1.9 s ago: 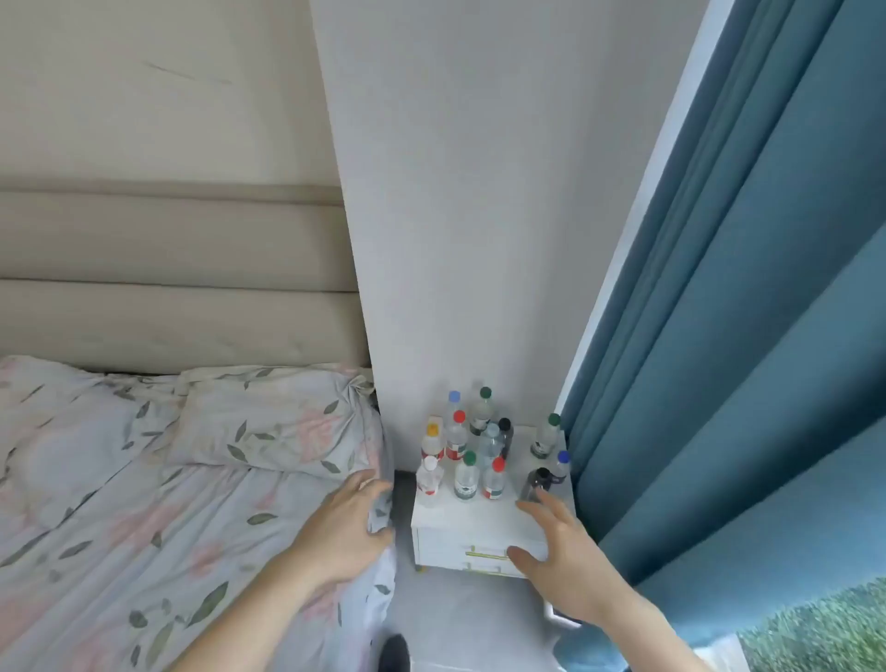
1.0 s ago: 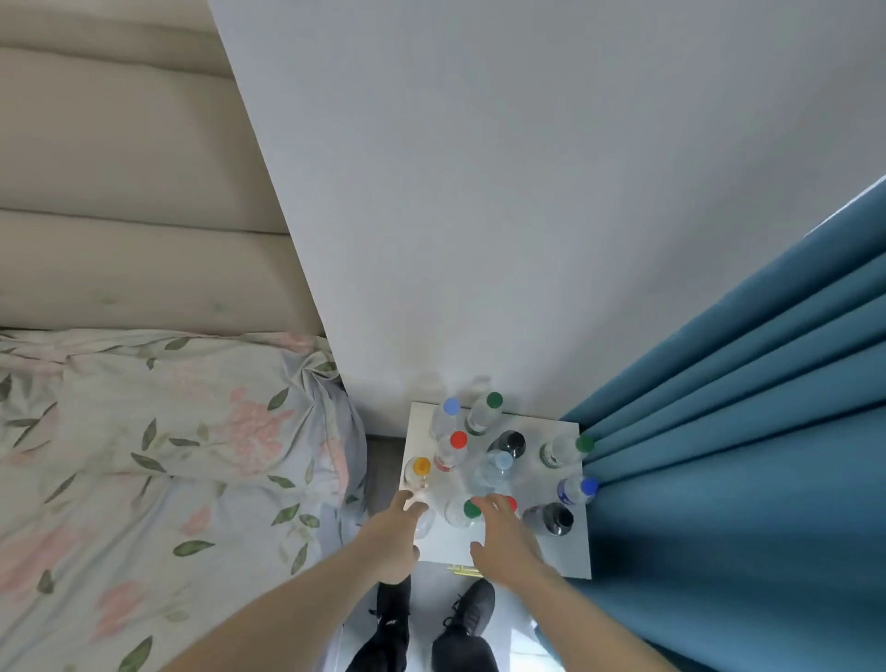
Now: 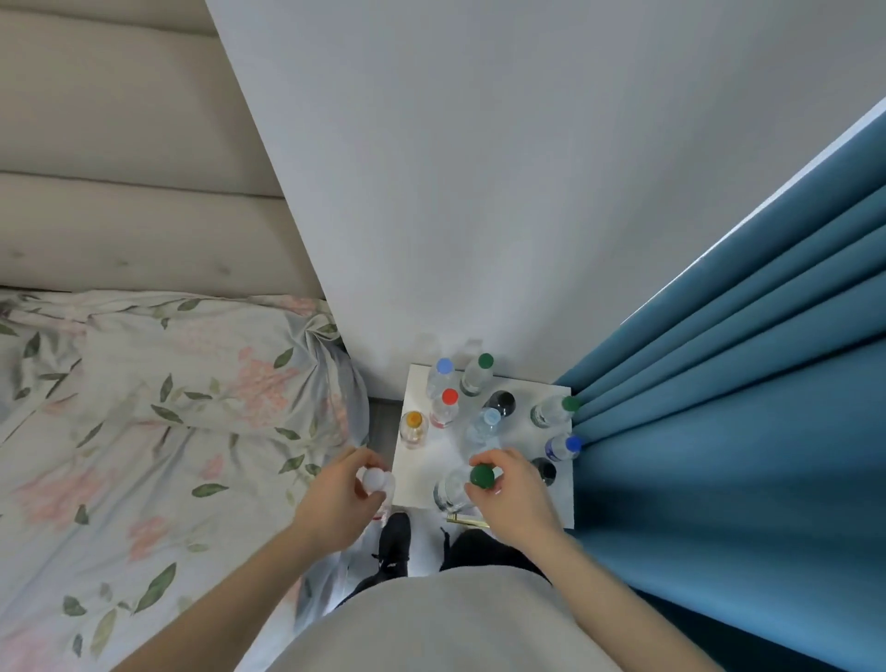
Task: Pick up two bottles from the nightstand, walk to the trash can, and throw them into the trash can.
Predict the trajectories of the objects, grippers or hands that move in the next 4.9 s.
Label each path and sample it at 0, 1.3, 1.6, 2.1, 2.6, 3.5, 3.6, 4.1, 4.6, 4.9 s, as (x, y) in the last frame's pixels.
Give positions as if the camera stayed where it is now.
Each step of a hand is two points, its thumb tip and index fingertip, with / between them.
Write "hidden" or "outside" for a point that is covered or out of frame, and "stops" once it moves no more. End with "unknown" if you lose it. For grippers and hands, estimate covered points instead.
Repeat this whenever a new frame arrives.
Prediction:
clear bottle with white cap: (377, 488) outside outside hidden hidden hidden hidden hidden hidden hidden
clear bottle with green cap and green label: (461, 489) outside outside hidden hidden hidden hidden hidden hidden hidden
left hand: (379, 497)/(384, 478) outside unknown
right hand: (466, 484)/(470, 464) outside outside unknown

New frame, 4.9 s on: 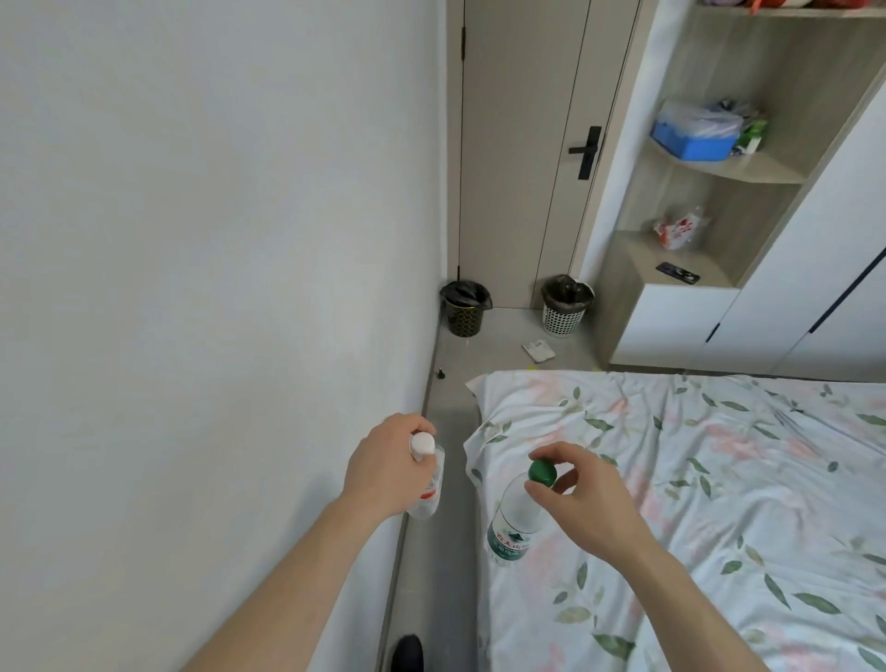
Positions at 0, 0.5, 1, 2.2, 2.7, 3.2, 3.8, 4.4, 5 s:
clear bottle with white cap: (426, 481) (469, 353) (480, 272) (509, 215) (523, 200) (545, 194) (570, 229) (563, 277) (562, 294)
clear bottle with green cap and green label: (519, 514) (518, 367) (534, 284) (545, 212) (547, 201) (568, 199) (587, 218) (578, 261) (570, 285)
left hand: (425, 454)/(435, 439) (477, 320)/(482, 312) (478, 252)/(482, 245) (507, 204)/(511, 201) (521, 191)/(524, 190) (544, 187)/(550, 187) (568, 225)/(571, 228) (562, 277)/(564, 279) (557, 293)/(563, 296)
right hand: (532, 483)/(531, 460) (538, 350)/(539, 333) (546, 272)/(548, 259) (550, 212)/(555, 207) (554, 204)/(559, 201) (575, 203)/(579, 202) (585, 231)/(588, 229) (578, 272)/(580, 271) (567, 292)/(570, 293)

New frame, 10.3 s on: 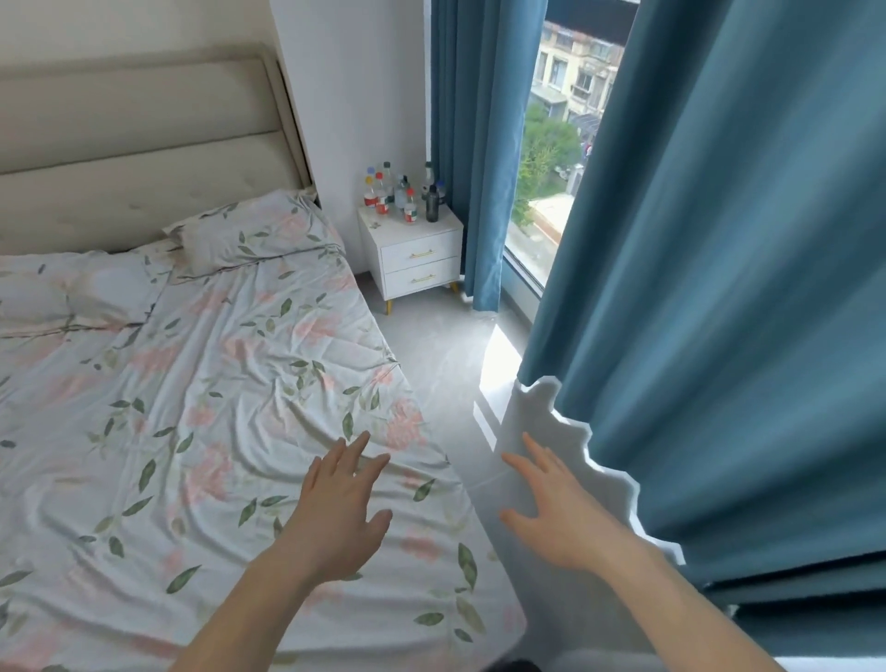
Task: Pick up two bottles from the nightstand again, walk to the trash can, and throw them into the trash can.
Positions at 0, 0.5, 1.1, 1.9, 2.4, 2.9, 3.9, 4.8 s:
clear bottle with yellow cap: (368, 191) (368, 191) (368, 191) (368, 191) (368, 191) (368, 191) (368, 191) (355, 162)
clear bottle with red cap and red label: (381, 195) (381, 195) (381, 195) (381, 195) (381, 195) (381, 195) (381, 195) (376, 162)
left hand: (391, 498)/(388, 442) (525, 394)/(512, 356) (515, 309)/(491, 281) (431, 166)/(420, 149) (406, 137)/(392, 126) (374, 130)/(365, 124) (367, 159)/(367, 158) (355, 145)/(356, 141)
right hand: (500, 502)/(504, 442) (622, 397)/(612, 353) (603, 288)/(581, 259) (487, 170)/(477, 154) (448, 133)/(437, 123) (417, 129)/(411, 124) (385, 158)/(378, 159) (377, 139)/(372, 135)

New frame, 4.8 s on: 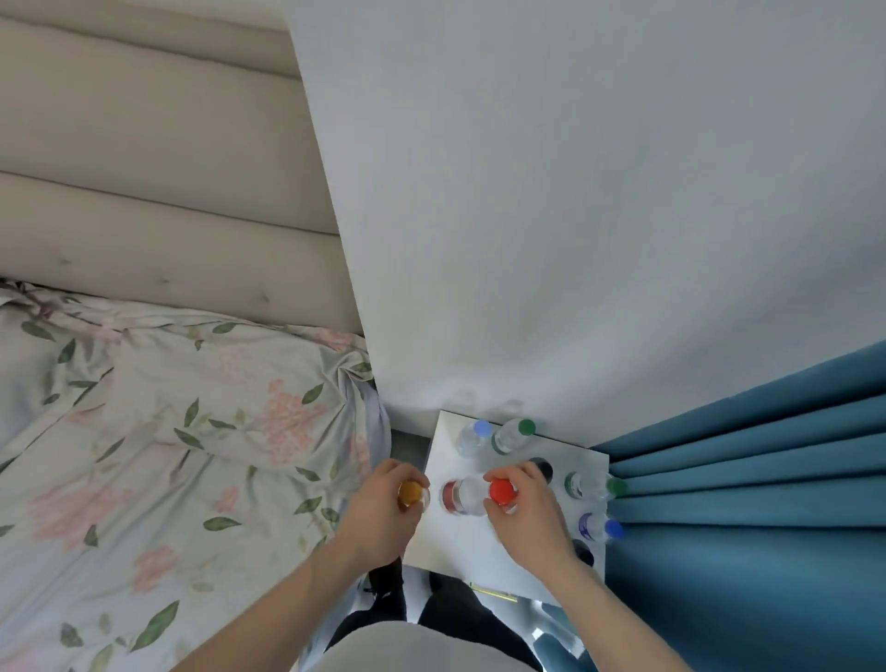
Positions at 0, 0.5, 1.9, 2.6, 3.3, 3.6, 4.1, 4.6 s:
clear bottle with yellow cap: (413, 495) (337, 614) hidden hidden hidden hidden hidden hidden
clear bottle with red cap and red label: (473, 495) (420, 534) hidden hidden hidden hidden hidden hidden
left hand: (419, 501)/(427, 491) (334, 639)/(337, 617) unknown
right hand: (491, 501)/(487, 482) (436, 554)/(419, 537) unknown

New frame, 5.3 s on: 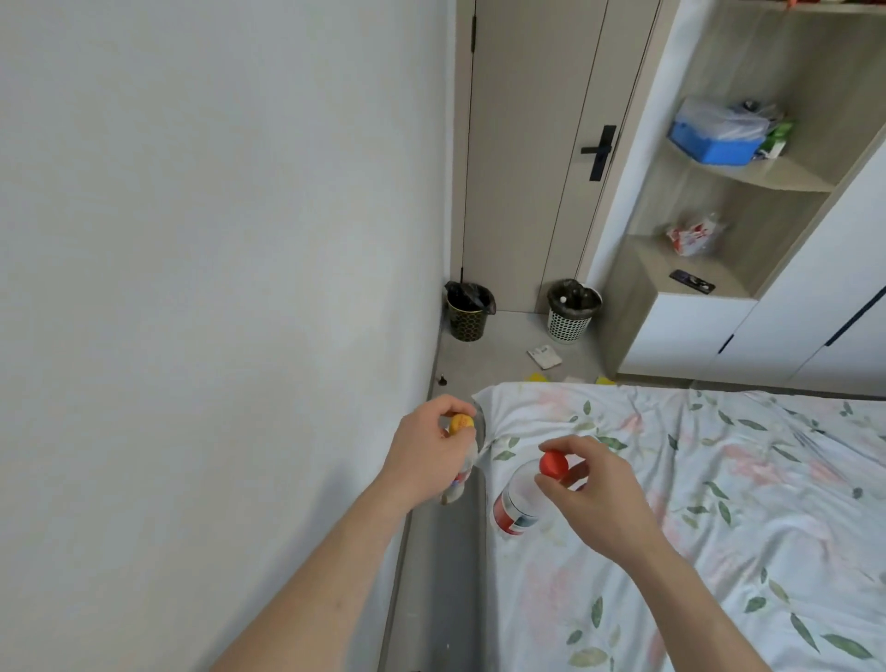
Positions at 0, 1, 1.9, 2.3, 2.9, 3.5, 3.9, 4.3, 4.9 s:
clear bottle with yellow cap: (458, 460) (517, 269) (548, 213) (532, 203) (562, 192) (588, 205) (590, 240) (580, 273) (574, 291)
clear bottle with red cap and red label: (526, 496) (571, 300) (587, 244) (570, 221) (591, 212) (609, 216) (599, 243) (591, 274) (581, 298)
left hand: (463, 426)/(475, 418) (523, 253)/(529, 250) (551, 207)/(557, 204) (537, 201)/(542, 198) (566, 190)/(572, 191) (587, 205)/(592, 206) (588, 241)/(591, 243) (579, 273)/(582, 275) (572, 291)/(577, 292)
right hand: (541, 478)/(541, 454) (580, 294)/(582, 279) (594, 242)/(600, 232) (577, 221)/(582, 213) (596, 214)/(603, 210) (609, 218)/(614, 217) (603, 245)/(603, 245) (593, 276)/(595, 276) (581, 298)/(582, 299)

